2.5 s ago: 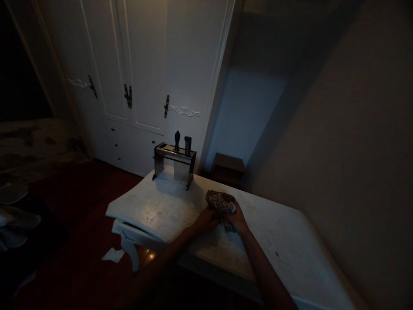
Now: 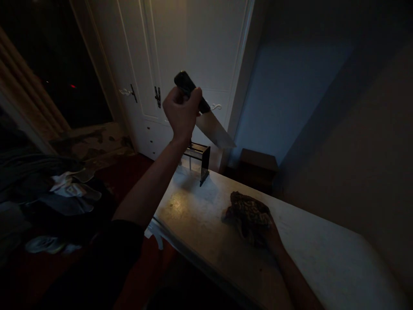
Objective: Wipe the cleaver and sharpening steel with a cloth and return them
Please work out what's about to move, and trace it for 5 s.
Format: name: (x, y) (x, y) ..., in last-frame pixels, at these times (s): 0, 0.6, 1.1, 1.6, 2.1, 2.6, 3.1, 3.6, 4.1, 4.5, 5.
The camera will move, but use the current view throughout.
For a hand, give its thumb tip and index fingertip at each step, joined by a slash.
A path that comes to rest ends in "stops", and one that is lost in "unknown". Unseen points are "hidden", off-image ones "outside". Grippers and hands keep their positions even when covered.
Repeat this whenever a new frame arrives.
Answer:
steel cleaver with black handle: (208, 119) (251, 194) (264, 200) (258, 196) (255, 192) (253, 190) (251, 190) (255, 186) (254, 192) (255, 193) (269, 194)
patterned cloth: (248, 216) (254, 215) (268, 219) (270, 217) (260, 219) (254, 216) (263, 217) (247, 206) (255, 217) (259, 220) (261, 211)
left hand: (197, 89)/(192, 98) (238, 181)/(232, 181) (239, 211)/(237, 205) (243, 214)/(244, 211) (239, 211)/(241, 208) (237, 209)/(238, 205) (237, 207)/(237, 201) (238, 209)/(236, 203) (239, 208)/(237, 204) (239, 209)/(239, 204) (239, 213)/(235, 209)
right hand: (253, 222)/(258, 206) (261, 220)/(258, 213) (277, 220)/(272, 219) (277, 221)/(275, 217) (266, 224)/(278, 205) (251, 218)/(254, 201) (279, 216)/(286, 208) (241, 207)/(241, 191) (245, 220)/(239, 206) (261, 216)/(268, 208) (238, 204)/(237, 191)

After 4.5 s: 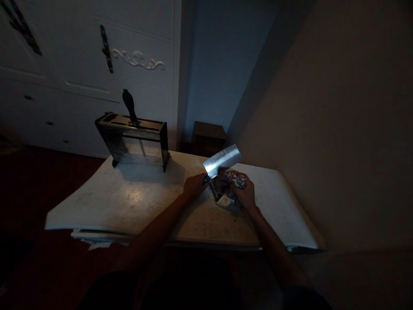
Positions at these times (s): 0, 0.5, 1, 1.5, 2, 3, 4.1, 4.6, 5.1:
steel cleaver with black handle: (218, 164) (229, 162) (215, 171) (221, 169) (222, 175) (216, 160) (230, 162) (226, 164) (222, 165)
patterned cloth: (228, 186) (229, 178) (231, 172) (248, 175) (253, 173) hidden (241, 181) stops
left hand: (208, 183)/(207, 178) (208, 185)/(204, 183) (206, 186)/(206, 181) (205, 186)/(206, 183) (206, 187)/(207, 183) (209, 178)/(205, 178) (214, 181)/(208, 188) (208, 176)/(208, 189) (204, 170)/(207, 187)
right hand: (229, 182)/(233, 174) (209, 179)/(206, 167) (223, 172)/(224, 159) (245, 167)/(250, 161) (253, 165)/(254, 163) unknown

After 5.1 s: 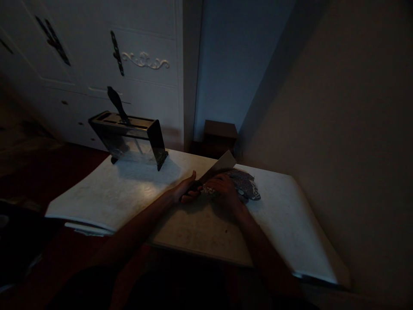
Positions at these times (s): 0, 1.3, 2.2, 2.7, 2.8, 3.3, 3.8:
steel cleaver with black handle: (217, 167) (212, 179) (215, 187) (214, 184) (215, 182) (214, 173) (210, 164)
patterned cloth: (237, 185) (254, 185) (251, 182) (248, 182) (248, 182) (232, 183) (222, 189)
left hand: (196, 172)/(199, 191) (200, 180)/(197, 189) (199, 187)/(196, 196) (198, 191)/(194, 196) (198, 191)/(193, 195) (198, 190)/(192, 192) (199, 184)/(191, 191)
right hand: (210, 192)/(203, 186) (235, 175)/(236, 166) (251, 169)/(251, 171) unknown

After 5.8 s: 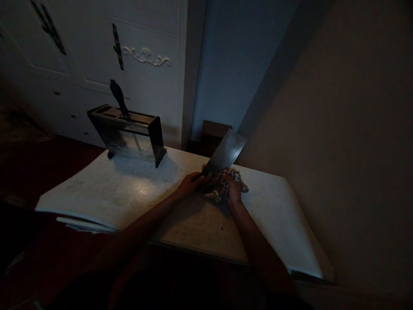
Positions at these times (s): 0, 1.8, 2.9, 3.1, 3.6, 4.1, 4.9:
steel cleaver with black handle: (222, 157) (216, 149) (227, 162) (225, 158) (210, 152) (211, 157) (216, 157)
patterned cloth: (226, 184) (212, 187) (216, 184) (215, 185) (215, 183) (221, 184) (220, 180)
left hand: (207, 177)/(206, 180) (199, 172)/(200, 171) (203, 178)/(204, 174) (201, 175)/(203, 173) (195, 172)/(197, 177) (200, 177)/(198, 192) (203, 175)/(202, 190)
right hand: (223, 173)/(226, 173) (224, 172)/(221, 172) (213, 184)/(212, 177) (213, 184)/(212, 176) (213, 183)/(214, 176) (215, 185)/(219, 177) (215, 181)/(217, 174)

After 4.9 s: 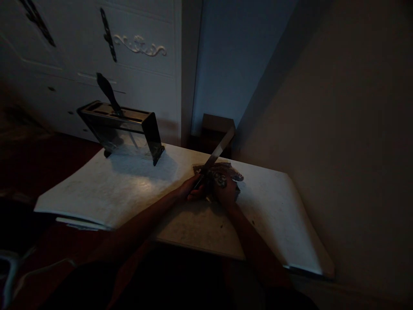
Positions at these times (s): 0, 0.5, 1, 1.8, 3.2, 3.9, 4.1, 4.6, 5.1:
steel cleaver with black handle: (215, 154) (204, 147) (206, 147) (220, 152) (234, 154) (232, 154) (231, 152) (235, 155) (234, 158)
patterned cloth: (219, 178) (213, 181) (212, 183) (213, 181) (216, 175) (214, 174) stops
left hand: (202, 173)/(200, 188) (193, 165)/(196, 178) (189, 166)/(194, 179) (200, 178)/(203, 173) (208, 182)/(210, 180) (210, 188)/(210, 187) (210, 189)/(210, 187) (210, 189)/(206, 185) (207, 190)/(205, 183)
right hand: (213, 180)/(215, 172) (221, 173)/(229, 172) (221, 172)/(220, 169) (204, 186)/(206, 173) (223, 167)/(222, 166) (222, 169)/(221, 169) (215, 171)/(218, 170) (212, 177)/(217, 171) (205, 182)/(208, 173)

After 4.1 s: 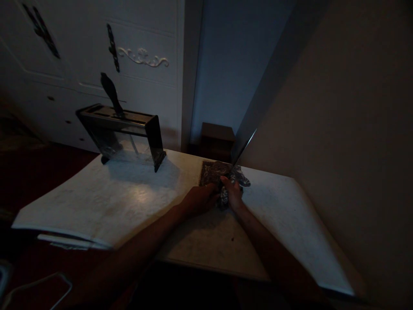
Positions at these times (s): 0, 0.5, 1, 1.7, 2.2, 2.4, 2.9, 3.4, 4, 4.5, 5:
steel cleaver with black handle: (239, 155) (242, 158) (241, 162) (235, 169) (236, 166) (239, 164) (232, 167) (226, 169) (220, 166) (217, 165) (220, 169)
patterned cloth: (222, 177) (221, 176) (219, 177) (224, 185) (226, 185) (226, 185) (220, 191) (220, 191) (229, 187) (234, 184) (227, 183)
left hand: (218, 196)/(217, 194) (217, 196)/(212, 191) (213, 197)/(210, 189) (211, 196)/(208, 193) (209, 193)/(208, 190) (211, 194)/(208, 193) (202, 187)/(199, 186) (197, 183)/(197, 182) (196, 180)/(195, 181) (195, 180)/(192, 181) (205, 185)/(200, 182)
right hand: (223, 176)/(224, 175) (219, 182)/(223, 175) (213, 188)/(214, 178) (212, 187)/(212, 181) (212, 186)/(212, 182) (214, 189)/(214, 182) (215, 186)/(219, 187) (220, 179)/(221, 180) (234, 174)/(233, 173) (246, 173)/(243, 171) (238, 173)/(236, 172)

